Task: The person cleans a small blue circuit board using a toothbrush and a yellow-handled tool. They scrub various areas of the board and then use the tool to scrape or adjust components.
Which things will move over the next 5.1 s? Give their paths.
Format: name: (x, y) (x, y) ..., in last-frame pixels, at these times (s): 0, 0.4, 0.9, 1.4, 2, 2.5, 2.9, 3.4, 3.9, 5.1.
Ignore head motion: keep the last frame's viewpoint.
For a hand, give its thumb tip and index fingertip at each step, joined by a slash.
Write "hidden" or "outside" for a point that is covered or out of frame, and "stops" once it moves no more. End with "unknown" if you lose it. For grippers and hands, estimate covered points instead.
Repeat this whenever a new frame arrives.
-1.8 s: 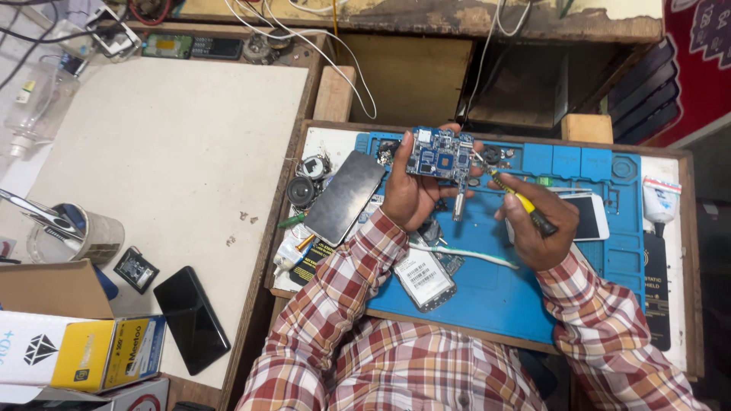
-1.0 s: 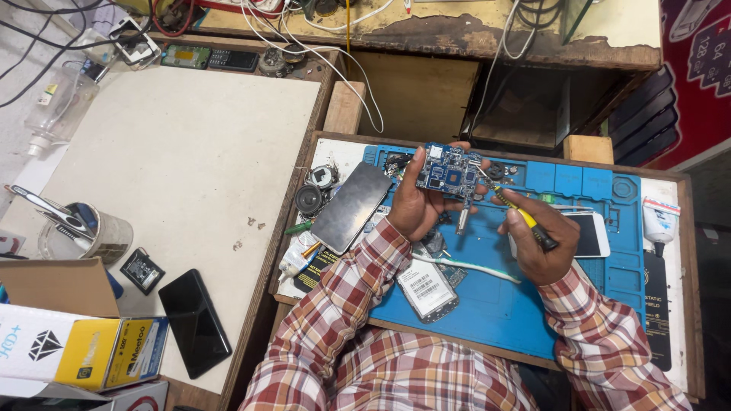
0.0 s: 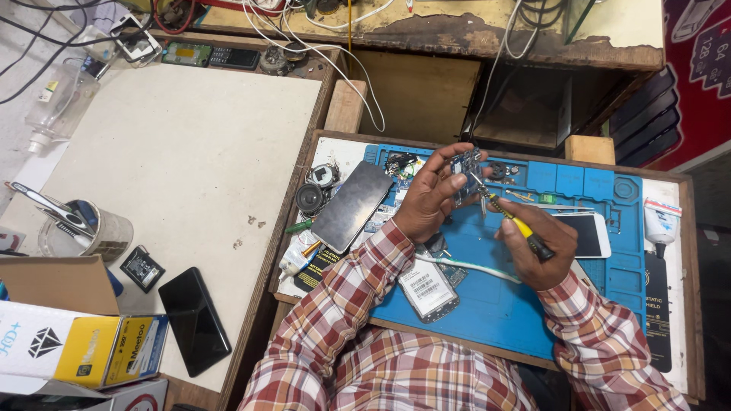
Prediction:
small blue circuit board: (465, 175) (472, 178) (471, 182) (476, 182) (470, 178) (449, 171) (452, 174) (448, 176) (460, 179) (477, 187)
left hand: (460, 175)/(468, 148) (463, 182)/(474, 150) (455, 175)/(474, 151) (458, 175)/(479, 152) (447, 165)/(472, 147) (413, 149)/(461, 141) (417, 149)/(467, 146) (414, 150)/(464, 147) (441, 163)/(469, 150) (447, 165)/(489, 164)

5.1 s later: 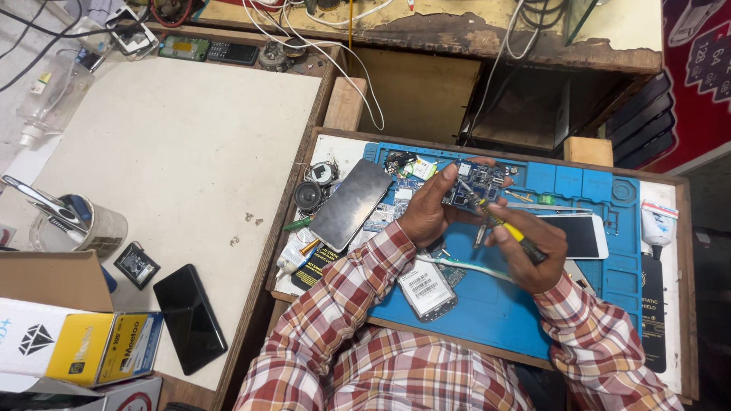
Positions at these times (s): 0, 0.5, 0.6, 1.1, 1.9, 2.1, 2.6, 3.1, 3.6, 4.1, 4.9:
small blue circuit board: (477, 186) (470, 186) (460, 176) (443, 158) (461, 162) (462, 160) (467, 155) (469, 157) (475, 175) stops
yellow and black screwdriver: (511, 229) (503, 235) (513, 229) (505, 213) (508, 221) (511, 220) (515, 217) (520, 200) (517, 199) (516, 202) (521, 205)
left hand: (448, 163)/(490, 163) (440, 159)/(481, 156) (428, 151)/(472, 147) (402, 142)/(449, 128) (425, 147)/(452, 150) (425, 148)/(449, 155) (460, 174)/(438, 124) (458, 184)/(444, 126) (458, 197)/(457, 136) (458, 198)/(455, 138) (461, 198)/(452, 140)
right hand: (499, 231)/(492, 209) (492, 234)/(486, 212) (503, 228)/(496, 207) (485, 221)/(486, 204) (487, 218)/(484, 222) (488, 218)/(486, 221) (495, 213)/(491, 217) (492, 223)/(505, 182) (478, 255)/(507, 171) (476, 252)/(503, 176) (475, 250)/(508, 180)

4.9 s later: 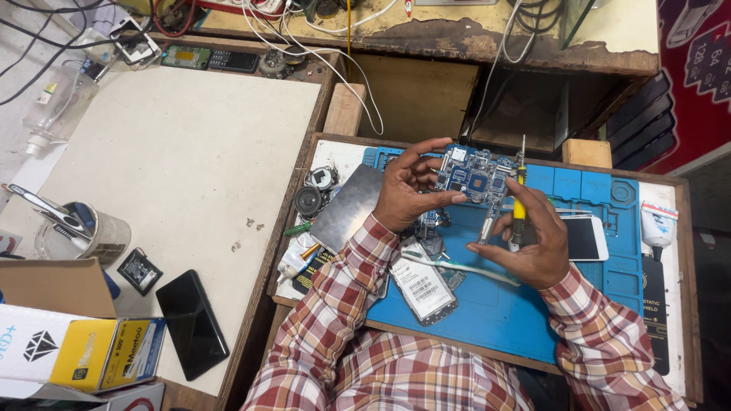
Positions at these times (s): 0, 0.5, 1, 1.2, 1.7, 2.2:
left hand: (459, 199)/(449, 140) (458, 204)/(445, 146) (459, 209)/(442, 153) (458, 209)/(440, 154) (457, 210)/(441, 144) (457, 209)/(438, 148)

